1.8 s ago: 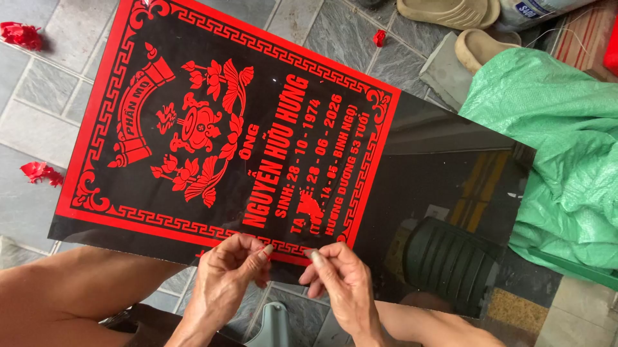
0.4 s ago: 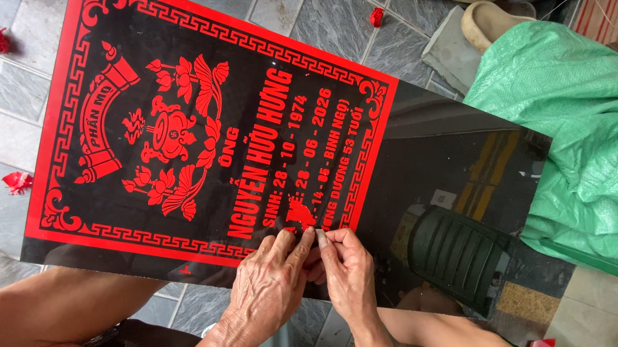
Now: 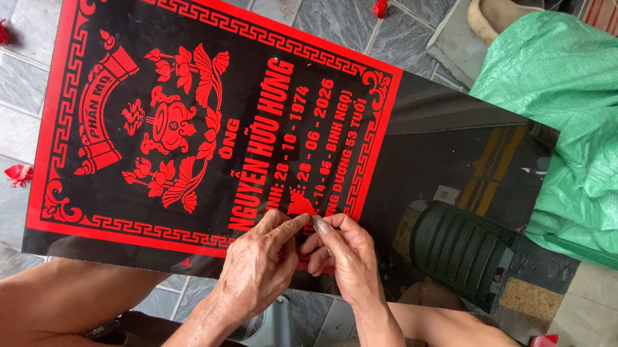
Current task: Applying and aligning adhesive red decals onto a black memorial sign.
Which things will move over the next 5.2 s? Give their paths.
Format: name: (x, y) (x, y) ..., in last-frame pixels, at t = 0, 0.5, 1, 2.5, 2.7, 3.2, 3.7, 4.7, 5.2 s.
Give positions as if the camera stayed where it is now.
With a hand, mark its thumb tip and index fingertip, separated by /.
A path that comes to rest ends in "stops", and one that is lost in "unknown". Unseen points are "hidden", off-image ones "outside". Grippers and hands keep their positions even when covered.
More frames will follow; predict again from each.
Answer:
small metal blade: (316, 219) (318, 214) (331, 211) (328, 212) (328, 212) (328, 211) (335, 215) stops
crumpled red vinyl scrap: (300, 203) (300, 203) (304, 201) hidden hidden hidden hidden (309, 248) (309, 248)
left hand: (292, 244)/(304, 214) (295, 230)/(307, 207) (306, 217)/(306, 212) (294, 219)/(293, 215) (291, 216)/(288, 213) (282, 210)/(279, 213) (257, 237)/(256, 235) (306, 253)/(317, 216) (310, 253)/(320, 213)
right hand: (324, 224)/(315, 228) (328, 216)/(319, 221) (340, 217)/(332, 219) (336, 216)/(329, 220) (335, 216)/(329, 221) (337, 216)/(329, 219) (345, 220)/(335, 222) (332, 223)/(329, 231) (336, 221)/(327, 224)

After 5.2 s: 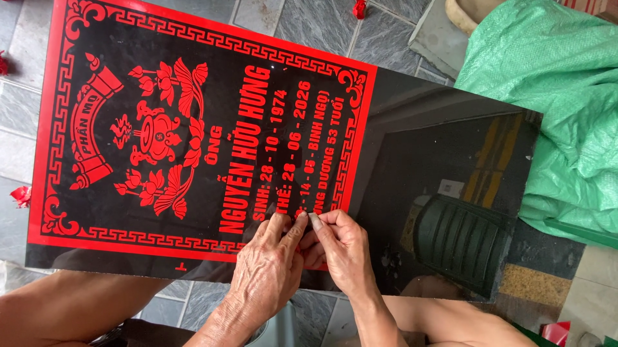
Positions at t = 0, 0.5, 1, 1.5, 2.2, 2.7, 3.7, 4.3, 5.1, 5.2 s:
small metal blade: (313, 217) (313, 218) (313, 217) (313, 213) (333, 220) (332, 218) (281, 285) (292, 313) (309, 266) (310, 254)
crumpled red vinyl scrap: (293, 248) (293, 248) (299, 249) (291, 240) (306, 275) (295, 282) (272, 295) outside (222, 301) (224, 293)
left hand: (294, 253)/(301, 213) (286, 253)/(294, 215) (293, 253)/(299, 212) (287, 243)/(300, 208) (299, 271)/(308, 258) (306, 257)/(313, 228) (268, 292)/(270, 288) outside/(275, 322) (209, 293)/(216, 293) (211, 289)/(215, 287)
right hand: (316, 220)/(309, 223) (318, 220)/(312, 225) (314, 218)/(311, 226) (323, 215)/(314, 219) (338, 221)/(331, 226) (335, 219)/(332, 226) (289, 285)/(288, 289) (301, 316)/(298, 319) (321, 270)/(317, 266) (320, 261)/(315, 256)

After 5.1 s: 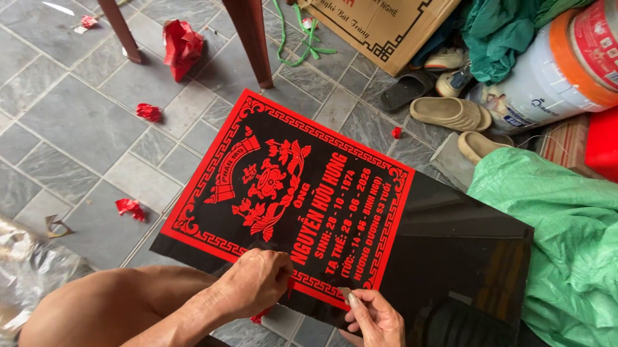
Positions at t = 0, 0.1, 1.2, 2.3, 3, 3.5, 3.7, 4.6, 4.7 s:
small metal blade: (345, 293) (346, 283) (355, 254) (366, 213) (363, 222) stops
crumpled red vinyl scrap: (291, 284) (292, 280) (317, 281) hidden (354, 239) (337, 233) (350, 234) stops
left hand: (284, 274)/(287, 277) (285, 272)/(286, 274) (307, 284)/(319, 273) (345, 241)/(352, 211) (348, 237)/(357, 211) (335, 228)/(333, 234) (347, 226)/(346, 225) (351, 235)/(360, 210) (349, 231)/(358, 213)
right hand: (355, 298)/(350, 295) (355, 290)/(350, 287) (358, 259)/(352, 262) (369, 214)/(365, 222) (368, 226)/(360, 229) stops

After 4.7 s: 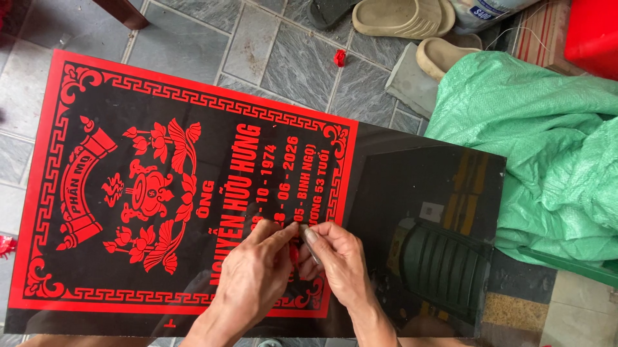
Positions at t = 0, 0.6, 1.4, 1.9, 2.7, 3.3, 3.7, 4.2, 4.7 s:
small metal blade: (304, 228) (305, 222) (302, 220) (294, 239) (299, 217) (264, 284) (283, 289) outside (345, 338)
crumpled red vinyl scrap: (294, 253) (293, 248) (292, 243) (270, 249) (289, 240) (256, 294) (249, 318) outside outside
left hand: (286, 254)/(293, 224) (272, 249)/(279, 233) (283, 249)/(291, 213) (268, 242)/(268, 245) (281, 247)/(286, 211) (248, 287)/(250, 284) (239, 312)/(245, 298) outside outside
right hand: (310, 233)/(302, 237) (308, 225)/(306, 231) (303, 223)/(298, 227) (303, 241)/(297, 248) (300, 221)/(298, 225) (274, 286)/(271, 290) (291, 292)/(288, 296) outside (351, 343)/(346, 343)

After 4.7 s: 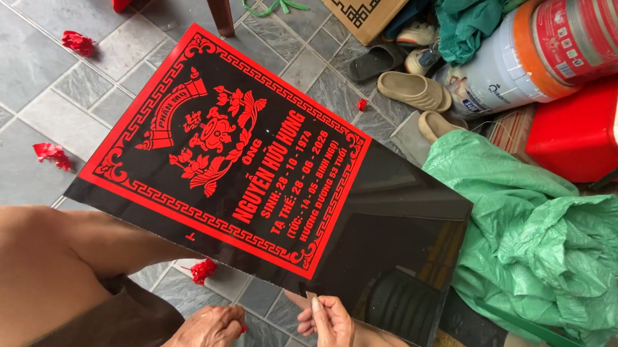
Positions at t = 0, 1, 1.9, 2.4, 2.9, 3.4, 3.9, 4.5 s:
small metal blade: (312, 298) (311, 297) (276, 290) (218, 227) (206, 224) (205, 244) (221, 255) (207, 229)
crumpled red vinyl scrap: (243, 329) hidden (209, 259) (198, 251) (195, 250) (192, 267) (196, 260) (197, 255)
left hand: (233, 326)/(232, 332) (228, 316)/(229, 325) (202, 271)/(203, 257) (190, 250)/(192, 226) (192, 254)/(194, 222) (192, 275)/(197, 245) (188, 257)/(191, 237) (191, 257)/(201, 225)
right hand: (316, 302)/(312, 303) (316, 302)/(310, 301) (281, 290)/(280, 289) (221, 231)/(224, 233) (210, 227)/(214, 233) (210, 249)/(208, 253) (222, 264)/(222, 268) (207, 233)/(211, 237)

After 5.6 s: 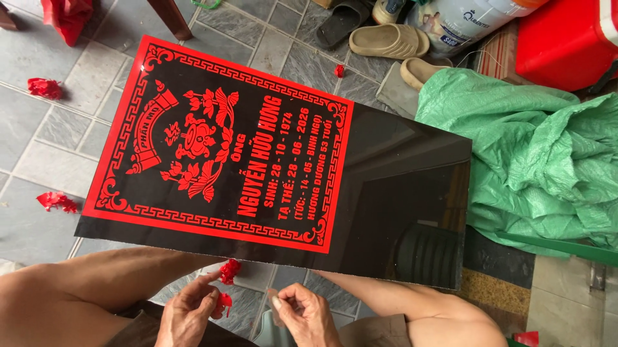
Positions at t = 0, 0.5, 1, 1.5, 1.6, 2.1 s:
small metal blade: (272, 296) (331, 272) (339, 206) (327, 152) stops
right hand: (277, 300)/(280, 305) (334, 276)/(332, 276) (343, 208)/(338, 207) (327, 150)/(326, 161) stops

